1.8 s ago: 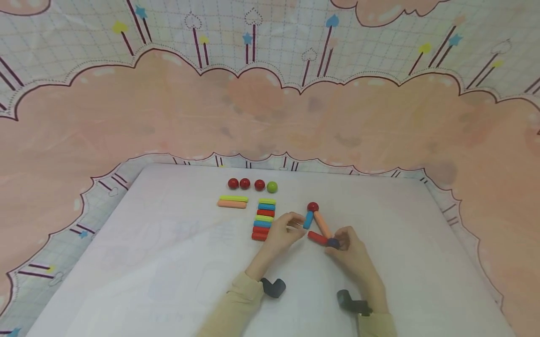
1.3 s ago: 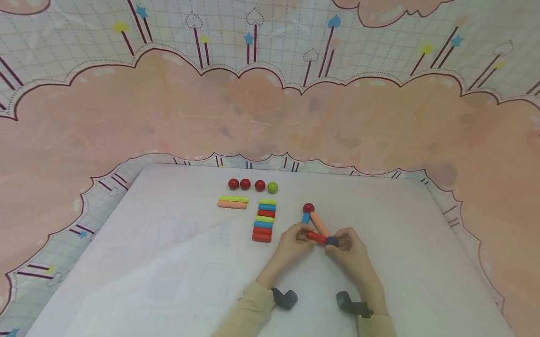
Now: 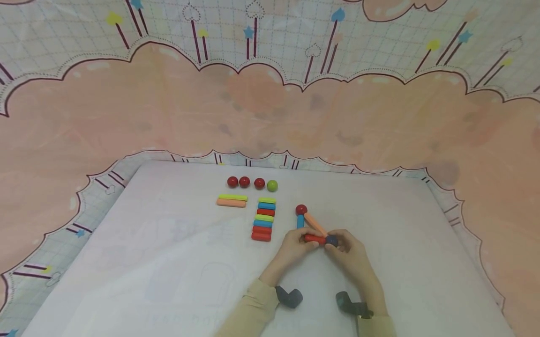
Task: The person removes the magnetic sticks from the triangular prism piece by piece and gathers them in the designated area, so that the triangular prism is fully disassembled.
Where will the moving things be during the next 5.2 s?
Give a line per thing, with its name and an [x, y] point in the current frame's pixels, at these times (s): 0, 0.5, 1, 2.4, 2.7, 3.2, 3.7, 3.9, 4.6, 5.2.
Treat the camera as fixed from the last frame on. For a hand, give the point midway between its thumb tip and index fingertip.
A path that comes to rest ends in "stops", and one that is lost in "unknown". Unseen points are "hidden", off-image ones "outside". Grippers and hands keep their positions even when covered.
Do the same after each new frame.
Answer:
short red magnetic stick: [315, 240] [315, 240] [306, 242] [259, 243] stops
short blue magnetic stick: [300, 221] [300, 221] [300, 221] [300, 221] [300, 221] [300, 221] [300, 221] [302, 224] [300, 222] [299, 237]
red magnetic ball: [301, 210] [301, 210] [301, 210] [301, 210] [301, 210] [301, 210] [301, 210] [301, 210] [304, 212] [308, 229]
long orange magnetic stick: [316, 225] [317, 225] [317, 224] [317, 225] [317, 225] [317, 225] [317, 225] [318, 226] [321, 227] [330, 233]
dark blue magnetic ball: [332, 241] [334, 240] [334, 240] [334, 239] [333, 240] [334, 240] [334, 241] [334, 241] [339, 241] [353, 234]
left hand: [315, 238] [315, 239] [303, 241] [249, 243] [247, 243] [249, 237] [294, 227] [298, 223] [296, 223] [294, 235]
right hand: [320, 240] [322, 238] [321, 238] [321, 238] [321, 237] [322, 238] [322, 239] [323, 239] [327, 239] [340, 231]

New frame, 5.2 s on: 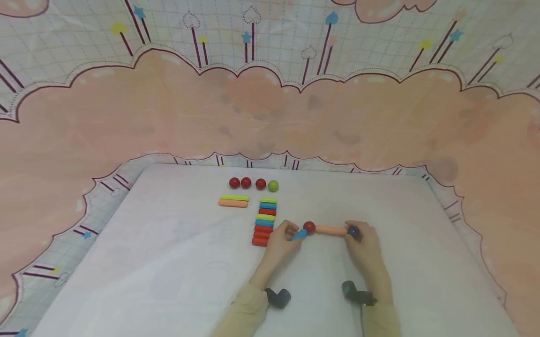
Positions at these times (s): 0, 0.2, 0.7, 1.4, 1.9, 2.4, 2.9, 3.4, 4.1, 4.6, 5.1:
short blue magnetic stick: [300, 235] [299, 235] [298, 236] [298, 236] [299, 239] [298, 233] [263, 211] [232, 189] [247, 220] [258, 242] [258, 249]
long orange magnetic stick: [331, 230] [329, 231] [341, 233] [343, 233] [346, 234] [348, 235] hidden hidden [327, 230] stops
left hand: [295, 234] [294, 234] [295, 235] [294, 236] [295, 237] [291, 232] [256, 210] [225, 189] [238, 218] [246, 242] [246, 248]
right hand: [340, 229] [329, 222] [299, 229] [300, 230] [303, 229] [306, 229] [312, 228] stops

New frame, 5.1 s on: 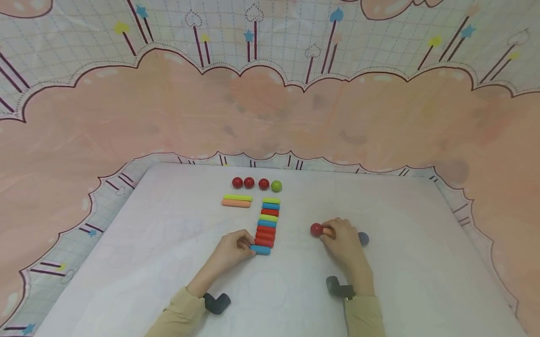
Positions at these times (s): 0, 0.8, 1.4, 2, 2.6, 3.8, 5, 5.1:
red magnetic ball: [316, 229] [316, 230] [312, 229] [305, 231] [305, 233] [306, 234] [290, 216] [281, 210]
long orange magnetic stick: [330, 231] [331, 232] [326, 231] [321, 233] [320, 235] [321, 237] [319, 233] [319, 233]
dark blue magnetic ball: [364, 239] [364, 239] [359, 238] [353, 238] stops
left hand: [248, 249] [253, 234] [304, 230] [303, 231] [303, 232] [303, 234] [288, 214] [278, 209]
right hand: [316, 231] [317, 232] [312, 232] [305, 234] stops

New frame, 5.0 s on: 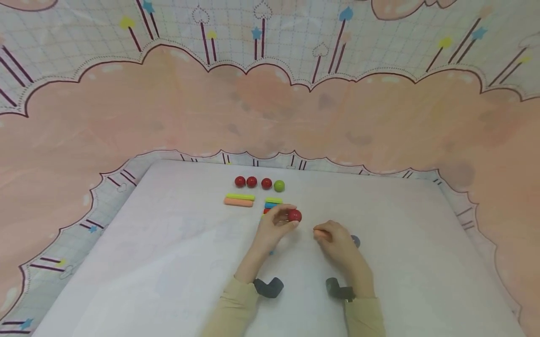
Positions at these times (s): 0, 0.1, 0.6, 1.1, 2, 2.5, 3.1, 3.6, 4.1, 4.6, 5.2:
red magnetic ball: [294, 216] [285, 211] [235, 185] [225, 177] [228, 182] stops
left hand: [291, 214] [282, 209] [232, 184] [221, 177] [224, 179] [218, 174] [241, 179] [293, 208] [317, 223] [324, 236] [324, 236]
right hand: [309, 233] [308, 233] [306, 233] [306, 234] [306, 235] [307, 235] [328, 234] [344, 236] [342, 239] [339, 240] [338, 237]

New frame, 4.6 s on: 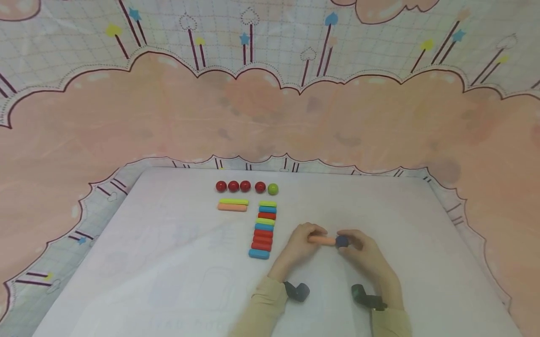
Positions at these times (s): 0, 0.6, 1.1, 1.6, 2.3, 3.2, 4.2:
long orange magnetic stick: [322, 240] [321, 238] [320, 238] [320, 238] [321, 237] [271, 216] [221, 217]
dark blue magnetic ball: [342, 241] [342, 239] [341, 239] [341, 240] [343, 237] [315, 207] [286, 191]
left hand: [318, 237] [318, 238] [317, 238] [316, 238] [318, 237] [264, 214] [211, 215]
right hand: [333, 241] [333, 238] [332, 238] [332, 239] [335, 236] [307, 206] [279, 190]

